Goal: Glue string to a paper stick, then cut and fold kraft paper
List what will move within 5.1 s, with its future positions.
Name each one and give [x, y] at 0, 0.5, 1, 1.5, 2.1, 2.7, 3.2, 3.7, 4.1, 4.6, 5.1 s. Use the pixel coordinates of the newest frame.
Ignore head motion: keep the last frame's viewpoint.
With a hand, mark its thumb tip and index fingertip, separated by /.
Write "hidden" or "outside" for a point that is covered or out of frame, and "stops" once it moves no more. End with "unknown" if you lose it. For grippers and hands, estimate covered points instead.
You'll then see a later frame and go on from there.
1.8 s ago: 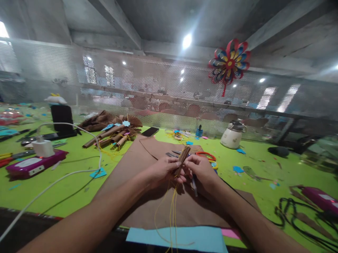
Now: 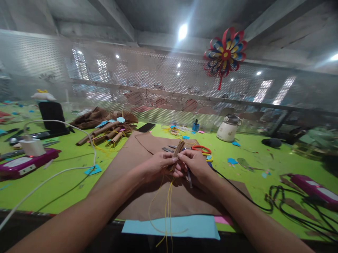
folded kraft paper stick with yellow string: [176, 154] [177, 153] [176, 153] [175, 154] [172, 154] [168, 147] [168, 145] [168, 144] [164, 144] [163, 144] [160, 142]
blue hot glue gun: hidden hidden hidden hidden [190, 164] [187, 160] [187, 159] [187, 158] [186, 159] [186, 158] [194, 143]
left hand: [181, 160]/[183, 164] [182, 160]/[183, 163] [182, 159]/[184, 163] [179, 159]/[182, 162] [175, 157]/[180, 158] [169, 150]/[171, 153] [168, 147]/[171, 151] [168, 146]/[172, 151] [165, 145]/[170, 151] [164, 145]/[168, 148] [161, 144]/[165, 147]
right hand: [177, 155]/[180, 161] [176, 156]/[181, 162] [176, 157]/[180, 162] [177, 157]/[179, 162] [178, 158]/[176, 162] [188, 150]/[186, 154] [191, 149]/[188, 154] [186, 154]/[189, 154] [191, 160]/[191, 163] [192, 165]/[189, 161] [194, 146]/[188, 156]

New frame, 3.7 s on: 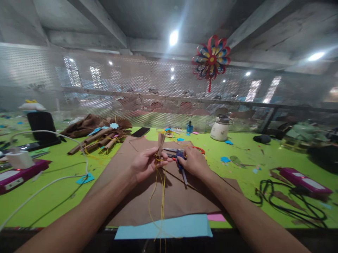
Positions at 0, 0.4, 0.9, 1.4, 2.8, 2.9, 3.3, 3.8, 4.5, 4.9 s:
folded kraft paper stick with yellow string: [160, 148] [157, 148] [156, 148] [153, 146] [157, 147] [156, 147] [157, 148] stops
blue hot glue gun: [181, 160] [180, 161] [180, 160] [184, 145] [178, 151] [177, 151] [177, 152] [178, 153] [180, 149] [179, 150]
left hand: [161, 150]/[164, 154] [158, 149]/[162, 154] [157, 149]/[161, 152] [154, 148]/[158, 151] [156, 152]/[158, 152] stops
right hand: [180, 157]/[182, 157] [185, 162]/[185, 165] [186, 166]/[184, 162] [184, 147]/[180, 157] [177, 153]/[183, 171] [177, 154]/[183, 171] [178, 156]/[184, 170] [178, 157]/[184, 172] [180, 152]/[185, 169] [180, 153]/[185, 169]

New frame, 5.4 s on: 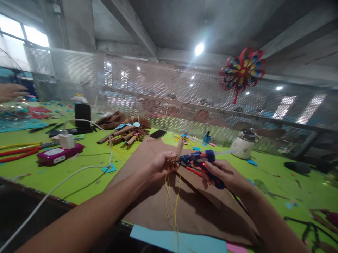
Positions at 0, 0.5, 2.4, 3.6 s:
blue hot glue gun: [202, 161] [204, 160] [204, 161] [207, 167]
left hand: [177, 155]/[178, 157] [177, 156]/[178, 157] [181, 153]/[177, 158] [186, 156]/[182, 160]
right hand: [204, 164]/[209, 181] [205, 162]/[209, 180] [205, 166]/[204, 161] [182, 169]/[184, 177]

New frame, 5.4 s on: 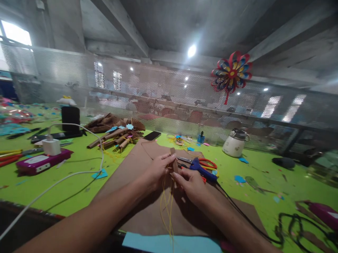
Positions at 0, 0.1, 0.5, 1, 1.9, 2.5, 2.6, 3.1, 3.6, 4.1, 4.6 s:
folded kraft paper stick with yellow string: [175, 162] [174, 164] [174, 167] [186, 154] [186, 165] [186, 167] [185, 168] [182, 172] [181, 172] [169, 147] [169, 151]
right hand: [174, 174]/[178, 184] [173, 176]/[177, 186] [174, 176]/[179, 181] [201, 154]/[201, 162] [188, 162]/[187, 159] [189, 166]/[186, 164] [189, 167]/[187, 165] [193, 166]/[189, 159] [192, 166]/[189, 159] [194, 157]/[189, 162] [201, 165]/[200, 169]

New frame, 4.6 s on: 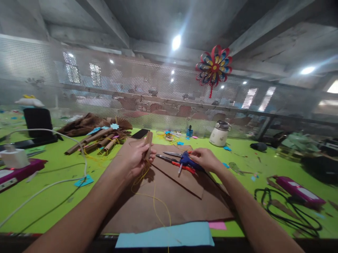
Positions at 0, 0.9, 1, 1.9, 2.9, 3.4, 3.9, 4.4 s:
blue hot glue gun: [187, 161] [190, 148] [189, 148] [188, 150] [187, 151] [191, 147] stops
right hand: [189, 159]/[189, 162] [189, 146]/[185, 154] [186, 147]/[184, 157] [184, 148]/[188, 164] [183, 150]/[188, 166] [188, 146]/[189, 157] [187, 146]/[186, 157] [188, 145]/[187, 154]

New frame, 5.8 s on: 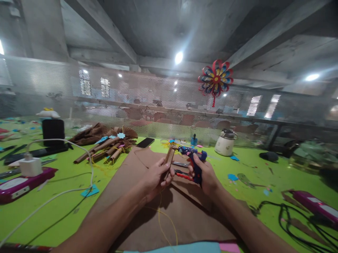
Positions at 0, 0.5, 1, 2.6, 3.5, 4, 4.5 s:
blue hot glue gun: [196, 159] [197, 158] [191, 162] [191, 163] [189, 165] [194, 162] [193, 162]
left hand: [173, 164]/[170, 165] [170, 163]/[169, 165] [169, 163]/[168, 160] [166, 165]/[169, 161] [164, 167]/[165, 166] [165, 159]/[170, 162] [166, 160]/[174, 158]
right hand: [193, 155]/[189, 162] [197, 155]/[191, 162] [189, 159]/[185, 168] [189, 161]/[187, 170] [185, 165]/[185, 176] [190, 160]/[190, 171] [189, 162]/[193, 179]

